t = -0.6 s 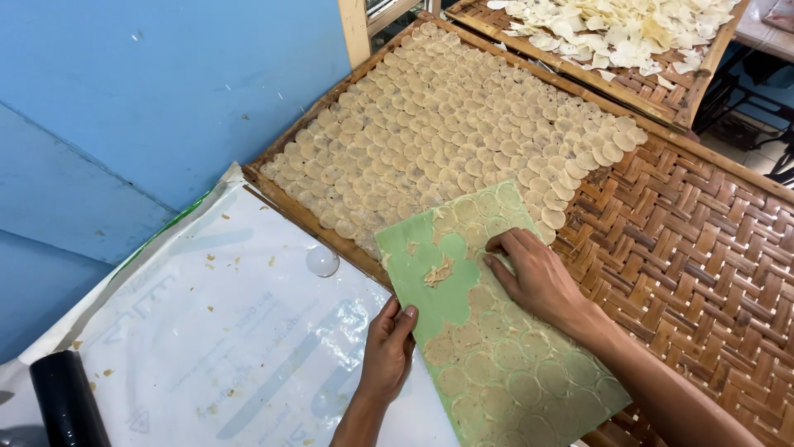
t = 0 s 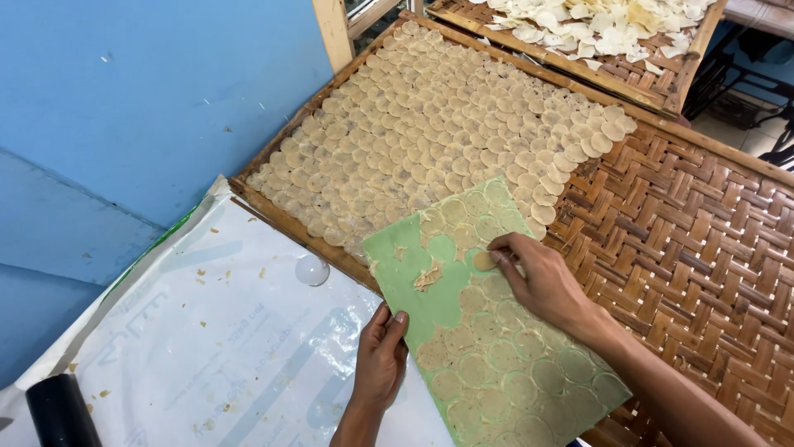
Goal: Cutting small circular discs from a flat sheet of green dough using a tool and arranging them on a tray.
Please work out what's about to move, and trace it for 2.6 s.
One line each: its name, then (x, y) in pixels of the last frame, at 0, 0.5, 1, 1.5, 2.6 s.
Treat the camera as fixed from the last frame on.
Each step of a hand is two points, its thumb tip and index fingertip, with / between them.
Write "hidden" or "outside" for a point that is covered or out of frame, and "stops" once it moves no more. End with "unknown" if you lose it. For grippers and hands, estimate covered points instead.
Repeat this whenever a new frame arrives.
small round beige dough disc: (484, 261) (601, 173) (634, 129) (638, 125) (633, 132)
right hand: (499, 257)/(494, 247) (614, 172)/(618, 169) (650, 131)/(653, 126) (655, 126)/(656, 125) (467, 241)/(463, 226)

